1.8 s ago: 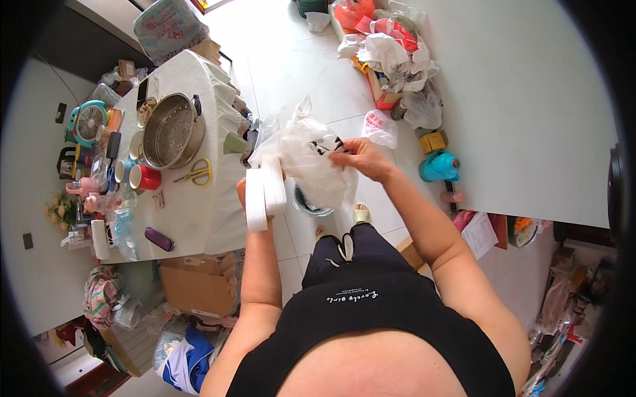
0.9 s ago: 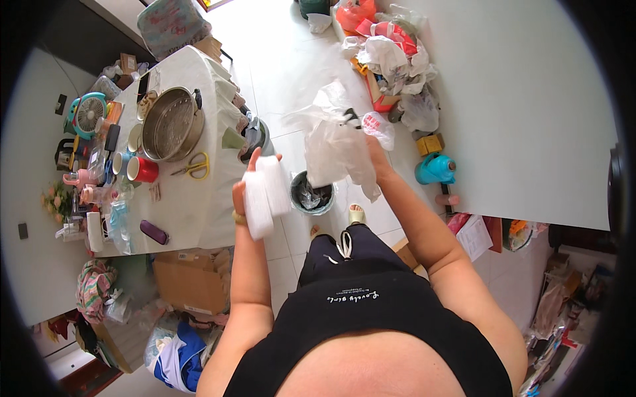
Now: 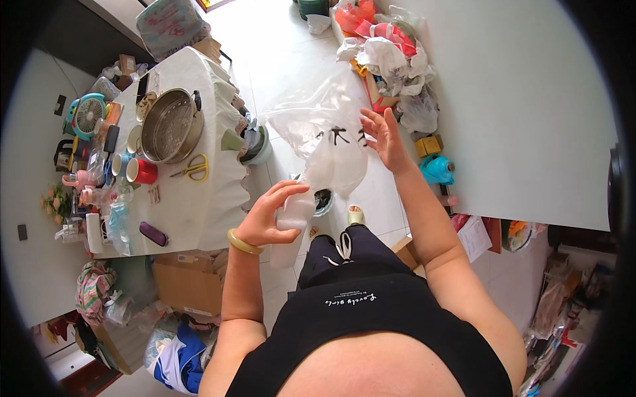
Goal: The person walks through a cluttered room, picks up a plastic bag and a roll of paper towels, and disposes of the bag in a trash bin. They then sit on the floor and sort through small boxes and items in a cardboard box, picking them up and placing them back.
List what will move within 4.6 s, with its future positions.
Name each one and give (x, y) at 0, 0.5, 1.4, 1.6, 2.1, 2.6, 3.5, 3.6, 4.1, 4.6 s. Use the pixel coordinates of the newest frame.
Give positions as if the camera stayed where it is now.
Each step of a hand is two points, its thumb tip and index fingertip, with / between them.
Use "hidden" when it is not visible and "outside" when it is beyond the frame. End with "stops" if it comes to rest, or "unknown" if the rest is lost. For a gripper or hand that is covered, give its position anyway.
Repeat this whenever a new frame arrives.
white plastic bag with black characters: (326, 134) (327, 121) (350, 152) (338, 147) (340, 134) (335, 138) (317, 183) (311, 186) (311, 189) (310, 196)
white foam block: (288, 230) (278, 232) (295, 216) (275, 216) (284, 223) (285, 228) (308, 237) (306, 236) (320, 207) (319, 213)
white foam block: (301, 208) (285, 206) (317, 201) (295, 198) (302, 203) (298, 204) (320, 229) (314, 226) (324, 203) (323, 211)
left hand: (295, 232)/(307, 191) (285, 225)/(286, 188) (285, 191)/(314, 162) (261, 194)/(293, 160) (278, 205)/(300, 168) (283, 210)/(292, 173) (312, 219)/(315, 204) (309, 220)/(311, 206) (322, 195)/(317, 193) (322, 200)/(316, 191)
right hand: (385, 109)/(358, 114) (382, 107)/(378, 104) (368, 115)/(366, 116) (380, 119)/(376, 120) (348, 157)/(344, 159) (374, 141)/(367, 140) (316, 204)/(318, 193) (319, 208)/(323, 196) (395, 236)/(395, 234) (390, 245)/(390, 246)

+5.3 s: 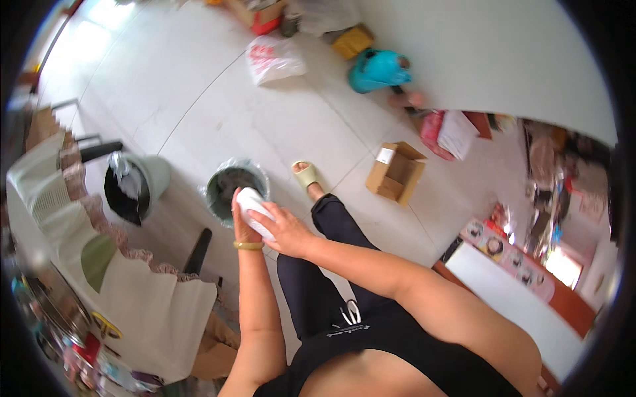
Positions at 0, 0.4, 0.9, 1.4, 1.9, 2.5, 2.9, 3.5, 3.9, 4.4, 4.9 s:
white foam block: (254, 213) (297, 209) (396, 220) (417, 241) (432, 213) (443, 159) (467, 127) (466, 135) (447, 174) (462, 307) (460, 336)
white foam block: (261, 209) (335, 205) (448, 237) (420, 244) (437, 213) (446, 161) (469, 130) (467, 139) (446, 177) (460, 309) (459, 338)
left hand: (230, 204)/(240, 187) (298, 208)/(295, 180) (402, 217)/(399, 198) (415, 245)/(409, 241) (438, 220)/(431, 210) (451, 161)/(435, 155) (467, 140)/(459, 118) (460, 138)/(468, 124) (450, 177)/(444, 169) (459, 310)/(460, 294) (469, 331)/(464, 324)
right hand: (266, 240)/(252, 210) (340, 228)/(337, 194) (444, 257)/(445, 232) (409, 270)/(429, 248) (428, 259)/(434, 241) (420, 251)/(419, 247) (403, 273)/(400, 271) (395, 281)/(389, 278) (398, 287)/(392, 286) (457, 311)/(468, 313) (460, 345)/(460, 339)

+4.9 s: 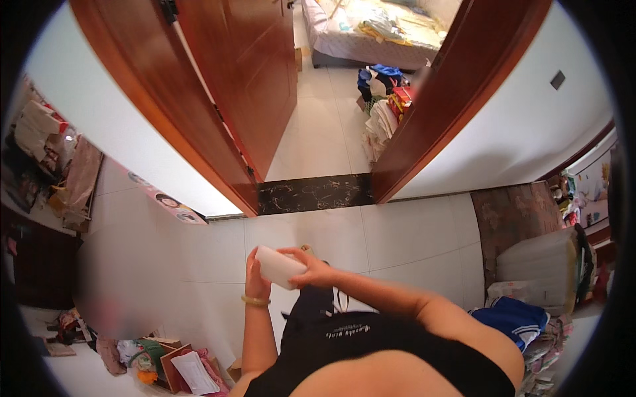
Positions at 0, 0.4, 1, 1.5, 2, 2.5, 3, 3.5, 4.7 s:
white foam block: (280, 268) (310, 123) (316, 36) (311, 29) (308, 32) (300, 50) (285, 72) (294, 79) (264, 89)
white foam block: (283, 264) (315, 119) (319, 33) (314, 28) (309, 31) (301, 49) (285, 71) (293, 77) (265, 87)
left hand: (256, 258)/(259, 247) (301, 111)/(303, 111) (313, 33)/(303, 35) (311, 27)/(316, 35) (311, 31)/(315, 37) (300, 46)/(301, 54) (292, 68)/(282, 77) (300, 73)/(293, 83) (270, 86)/(261, 92)
right hand: (290, 281)/(281, 251) (321, 121)/(317, 116) (320, 40)/(323, 35) (318, 31)/(319, 27) (317, 30)/(312, 28) (317, 34)/(311, 35) (317, 41)/(314, 43) (317, 47)/(313, 50) (280, 86)/(271, 84)

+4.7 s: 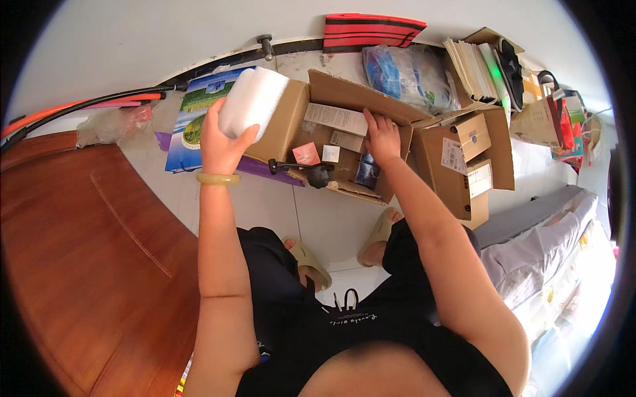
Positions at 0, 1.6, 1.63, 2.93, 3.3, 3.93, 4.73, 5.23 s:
white foam block: (243, 101) (254, 95) (254, 94) (260, 97) (258, 103) (274, 116) (310, 125) (305, 123)
white foam block: (262, 104) (272, 97) (272, 97) (280, 102) (277, 107) (283, 129) (314, 138) (310, 136)
tall white carton with gold emblem: (335, 119) (321, 111) (319, 108) (315, 109) stops
tall plain white carton: hidden (368, 119) (368, 119) (368, 119) (368, 119) (368, 119) (358, 121) (344, 114)
crumpled clear plastic wrapper: (312, 129) (312, 129) (312, 129) (349, 124) (354, 117) (393, 114) stops
left hand: (258, 124)/(228, 97) (264, 119)/(238, 90) (264, 120)/(238, 90) (272, 123)/(248, 92) (270, 130)/(245, 95) (274, 139)/(253, 101) (303, 147)/(303, 114) (300, 146)/(297, 112)
right hand: (367, 138)/(367, 110) (327, 124)/(319, 97) (326, 122)/(318, 94) (362, 112)/(352, 108) (365, 106)/(358, 104) (316, 121)/(318, 97) (380, 133)/(381, 125) (349, 126)/(349, 108)

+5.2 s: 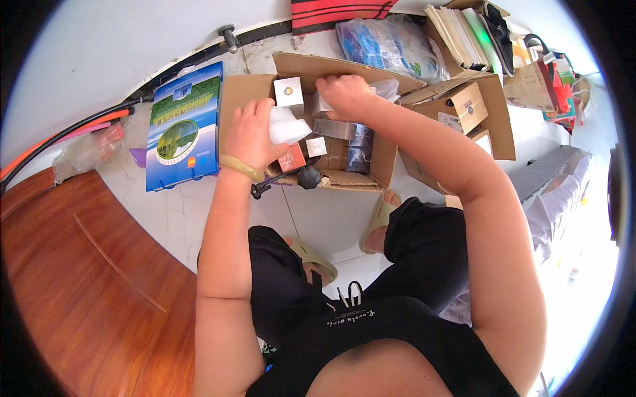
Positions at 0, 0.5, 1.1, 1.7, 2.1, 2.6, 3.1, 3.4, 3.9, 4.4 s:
white foam block: (282, 117) (268, 123) (247, 121) (235, 117) (246, 119) (242, 119) (240, 120) (231, 120) (224, 117) (395, 45)
white foam block: (289, 131) (278, 138) (259, 138) (249, 132) (255, 134) (254, 134) (249, 135) (245, 134) (238, 123) (441, 121)
crumpled clear plastic wrapper: (386, 90) (386, 90) (411, 120) hidden hidden hidden hidden hidden hidden hidden
left hand: (280, 144)/(271, 106) (268, 148)/(253, 111) (248, 147)/(230, 110) (239, 143)/(217, 109) (244, 145)/(224, 111) (238, 145)/(222, 109) (236, 145)/(221, 110) (236, 143)/(215, 109) (229, 140)/(205, 123) (383, 134)/(404, 115)
right hand: (332, 112)/(329, 91) (319, 114)/(306, 83) (355, 125)/(358, 114) (316, 114)/(327, 86) (309, 116)/(320, 87) (312, 124)/(323, 93) (321, 131)/(322, 103) (332, 126)/(334, 106) (320, 140)/(318, 125) (559, 148)/(547, 153)

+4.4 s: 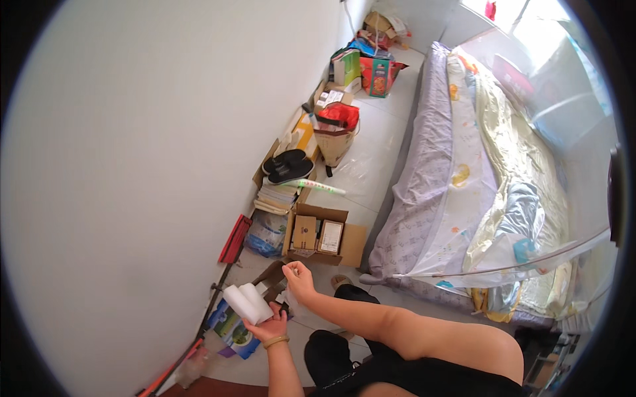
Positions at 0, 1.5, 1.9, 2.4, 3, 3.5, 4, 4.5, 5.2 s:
white foam block: (240, 305) (241, 354) (243, 343) (213, 320) (218, 324) (220, 317) stops
white foam block: (255, 302) (245, 351) (246, 341) (218, 318) (222, 321) hidden hidden hidden hidden
slim silver carton: (280, 286) (280, 286) (280, 286) (280, 284) (268, 281) stops
small silver carton with white top: (278, 299) (278, 299) (278, 299) (278, 299) (278, 299) (278, 299) (278, 299) (278, 298) (277, 280)
small dark blue box: (292, 278) (292, 278) (292, 278) (292, 278) (292, 278) (292, 278) (291, 274) (275, 270) (275, 270)
small dark blue box: (300, 286) (300, 286) (300, 286) (300, 286) (300, 286) (300, 286) (300, 282) (290, 275) (290, 275)
left hand: (243, 319)/(253, 304) (240, 361)/(246, 359) (245, 351)/(245, 354) (221, 331)/(217, 328) (221, 333)/(219, 331) (223, 326)/(220, 325) stops
right hand: (280, 269)/(283, 270) (329, 295)/(327, 298) (312, 295)/(307, 288) (293, 281)/(286, 273) (280, 277)/(271, 269) (295, 270)/(292, 269) (304, 284)/(305, 283) (290, 294)/(281, 289) (287, 275)/(283, 268)

